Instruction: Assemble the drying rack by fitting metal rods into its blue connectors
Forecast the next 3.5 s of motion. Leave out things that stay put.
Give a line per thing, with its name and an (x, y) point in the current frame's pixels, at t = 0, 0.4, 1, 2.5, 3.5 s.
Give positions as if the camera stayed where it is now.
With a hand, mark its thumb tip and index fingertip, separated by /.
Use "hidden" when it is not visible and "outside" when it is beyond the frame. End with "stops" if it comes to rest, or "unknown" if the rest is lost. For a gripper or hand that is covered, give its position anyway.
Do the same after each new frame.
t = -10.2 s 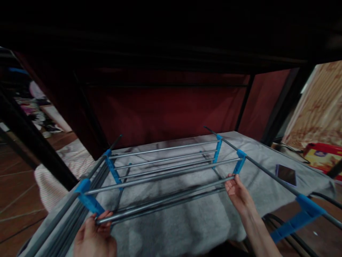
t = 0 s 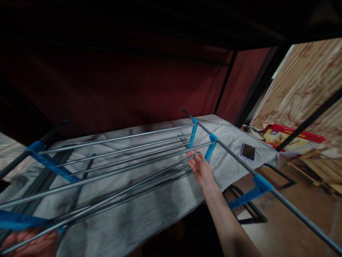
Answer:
loose gray metal rod: (136, 188) (134, 190) (134, 195) (170, 128) (141, 198)
right hand: (195, 153)/(197, 152) (188, 160)/(190, 158) (162, 183)/(166, 178) (171, 202)/(165, 187) (162, 193)/(155, 190)

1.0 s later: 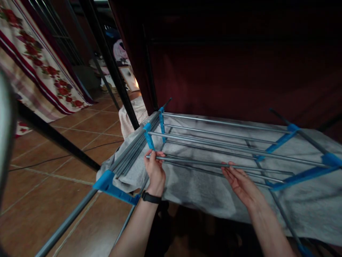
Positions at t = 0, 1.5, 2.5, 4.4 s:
loose gray metal rod: (206, 163) (317, 114) (206, 169) (212, 162)
left hand: (155, 151)/(152, 152) (184, 164)/(186, 161) (197, 166)/(195, 164) (169, 152)/(174, 155)
right hand: (230, 169)/(232, 167) (284, 183)/(277, 168) (223, 177)/(216, 171) (287, 169)/(285, 169)

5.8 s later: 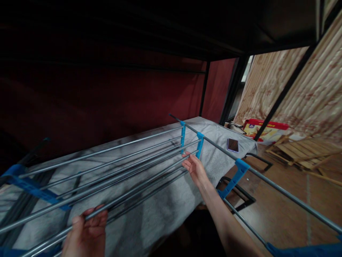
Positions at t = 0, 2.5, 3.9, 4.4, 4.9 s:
loose gray metal rod: (140, 188) (123, 203) (123, 195) (127, 204) (133, 200)
left hand: (81, 213)/(90, 214) outside/(9, 256) unknown
right hand: (188, 155)/(186, 155) (172, 171)/(169, 170) (58, 241)/(48, 237) (71, 244)/(47, 249) (60, 254)/(38, 256)

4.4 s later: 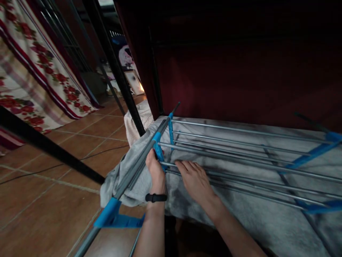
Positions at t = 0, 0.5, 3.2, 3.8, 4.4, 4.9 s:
loose gray metal rod: (222, 178) (229, 180) (236, 203) (235, 202) (229, 196) (209, 189)
right hand: (184, 172)/(175, 165) (181, 173)/(173, 166) (337, 232)/outside outside (279, 205)/(282, 202) (262, 204)/(266, 200)

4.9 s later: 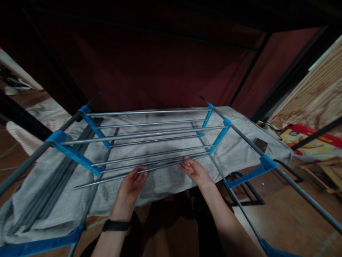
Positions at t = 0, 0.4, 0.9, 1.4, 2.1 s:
loose gray metal rod: (147, 170) (138, 174) (126, 178) (140, 177) (181, 168)
left hand: (138, 172)/(138, 168) (153, 171)/(152, 168) (162, 174)/(157, 170) (166, 174)/(165, 171) (155, 171)/(162, 170)
right hand: (185, 162)/(187, 159) (181, 164)/(179, 164) (176, 172)/(171, 176) (193, 167)/(190, 176) (197, 163)/(193, 161)

